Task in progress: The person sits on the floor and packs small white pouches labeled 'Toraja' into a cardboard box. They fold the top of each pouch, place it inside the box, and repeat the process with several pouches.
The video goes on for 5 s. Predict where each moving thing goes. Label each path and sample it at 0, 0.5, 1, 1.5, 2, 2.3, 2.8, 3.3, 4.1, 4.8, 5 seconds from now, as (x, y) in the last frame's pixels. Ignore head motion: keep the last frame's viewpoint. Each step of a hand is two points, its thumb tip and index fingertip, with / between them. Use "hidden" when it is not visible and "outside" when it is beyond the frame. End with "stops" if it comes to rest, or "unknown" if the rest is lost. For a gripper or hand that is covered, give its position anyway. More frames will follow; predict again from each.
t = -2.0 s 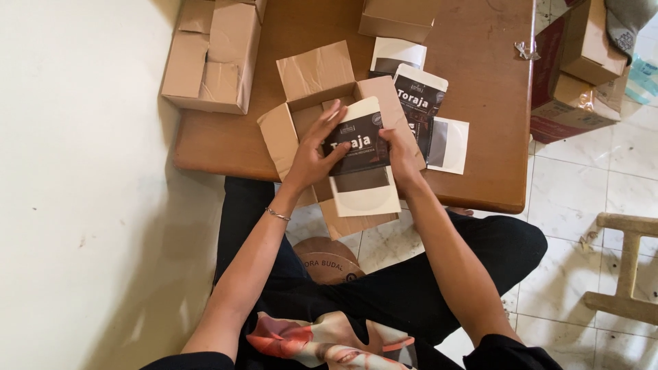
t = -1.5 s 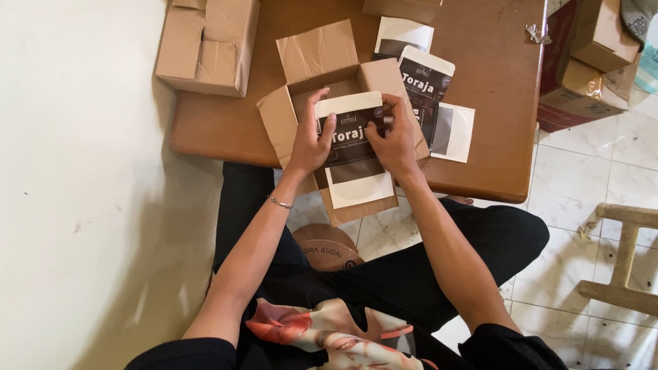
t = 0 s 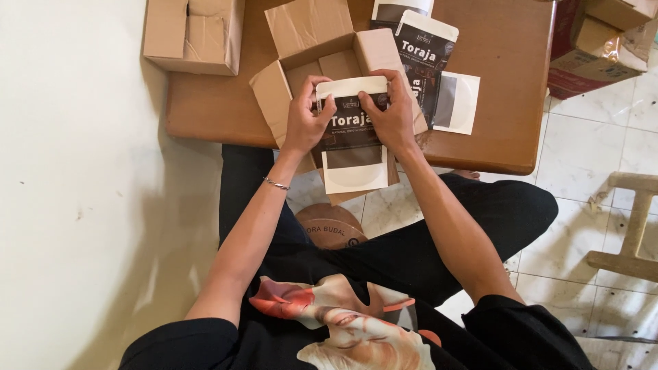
Toraja coffee pouch: (353, 136) (352, 137) (350, 138) (350, 139) (349, 139) (350, 139) (350, 139) (351, 136) (349, 136) (341, 116) (345, 110)
left hand: (332, 99)/(336, 85) (336, 102)/(328, 90) (339, 102)/(330, 94) (339, 101)/(329, 93) (331, 103)/(328, 92) (334, 101)/(329, 93) (332, 101)/(329, 92) (346, 98)/(333, 91) (325, 102)/(325, 85) (311, 87)/(301, 67) (317, 90)/(299, 65)

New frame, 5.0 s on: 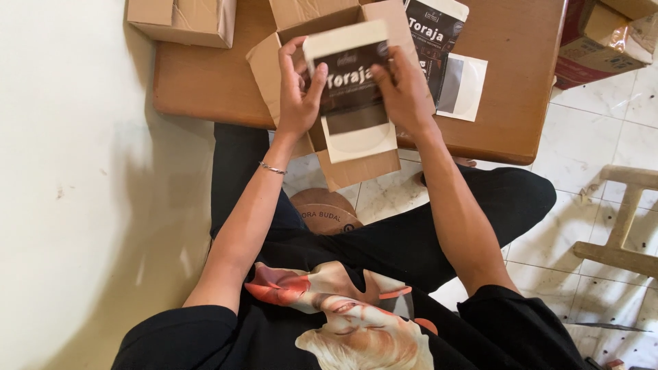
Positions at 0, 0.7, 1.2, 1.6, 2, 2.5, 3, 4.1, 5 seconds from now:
Toraja coffee pouch: (353, 92) (346, 66) (344, 72) (347, 69) (344, 81) (344, 78) (338, 82) stops
left hand: (325, 69)/(306, 40) (317, 67)/(327, 67) (295, 71)/(308, 91) (299, 68)/(297, 96) (319, 72)/(323, 74) (333, 76)/(320, 24) (359, 104)/(344, 64) (355, 105)/(350, 55) (357, 105)/(349, 56)
right hand: (376, 68)/(375, 54) (384, 61)/(376, 58) (384, 71)/(387, 66) (386, 62)/(389, 59) (385, 69)/(383, 52) (363, 108)/(378, 43) (374, 94)/(377, 43) (394, 95)/(427, 54) (411, 78)/(431, 35)

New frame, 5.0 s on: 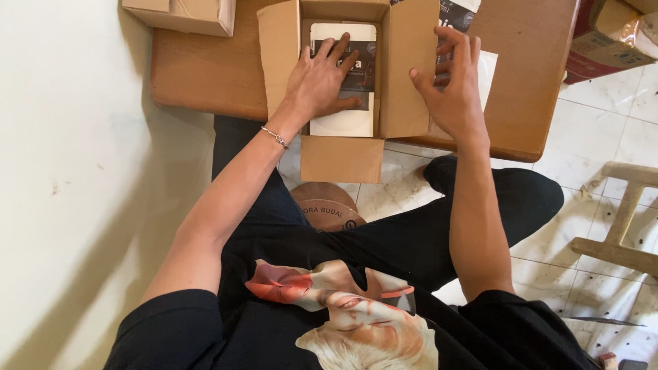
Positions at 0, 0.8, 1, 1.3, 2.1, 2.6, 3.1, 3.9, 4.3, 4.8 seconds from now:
Toraja coffee pouch: (342, 80) (337, 79) (333, 80) (340, 76) (347, 76) (351, 70) (341, 73) (342, 74) (339, 75) (336, 76)
left hand: (358, 100)/(351, 50) (342, 88)/(351, 49) (336, 90)/(347, 51) (353, 95)/(349, 50) (346, 91)/(347, 56) (345, 70)/(349, 53) (352, 92)/(347, 50) (352, 96)/(350, 56) stops
right hand: (415, 73)/(437, 30) (368, 127)/(369, 78) (366, 136)/(364, 85) (349, 131)/(373, 52) (428, 94)/(429, 54) (410, 101)/(411, 70) (412, 98)/(414, 67) (426, 92)/(458, 42) (435, 62)/(457, 35) (443, 16)/(466, 1)

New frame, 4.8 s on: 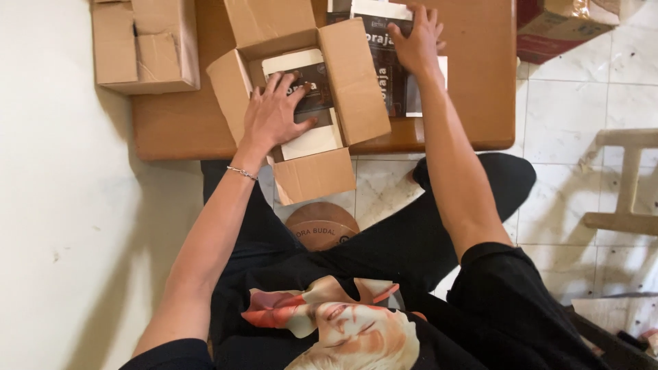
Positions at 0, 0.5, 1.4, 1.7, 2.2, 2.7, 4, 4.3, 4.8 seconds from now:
Toraja coffee pouch: (302, 104) (306, 115) (318, 116) (317, 114) (317, 112) (312, 116) (313, 112) (305, 110) (306, 110)
Toraja coffee pouch: (339, 10) (339, 10) (339, 10) (344, 20) (355, 4) outside (382, 96) (356, 158) (357, 127)
left hand: (316, 121)/(305, 86) (316, 93)/(310, 82) (337, 93)/(331, 68) (340, 92)/(332, 67) (340, 89)/(333, 64) (340, 91)/(331, 66) (331, 86)/(326, 81) (318, 91)/(311, 89) (316, 94)/(315, 88)
right hand: (392, 27)/(409, 8) (368, 17)/outside (372, 10)/(378, 14) (338, 28)/(378, 5) outside outside (407, 54)/(411, 33) (316, 123)/(299, 122) (348, 70)/(336, 63)

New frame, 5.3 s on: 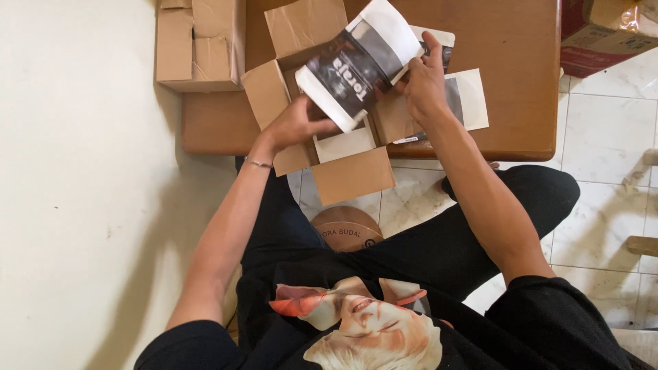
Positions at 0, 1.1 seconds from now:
Toraja coffee pouch: (359, 64) (357, 89)
left hand: (334, 128)/(339, 102) (317, 98)/(315, 66)
right hand: (414, 62)/(424, 31) (380, 94)/(370, 83)

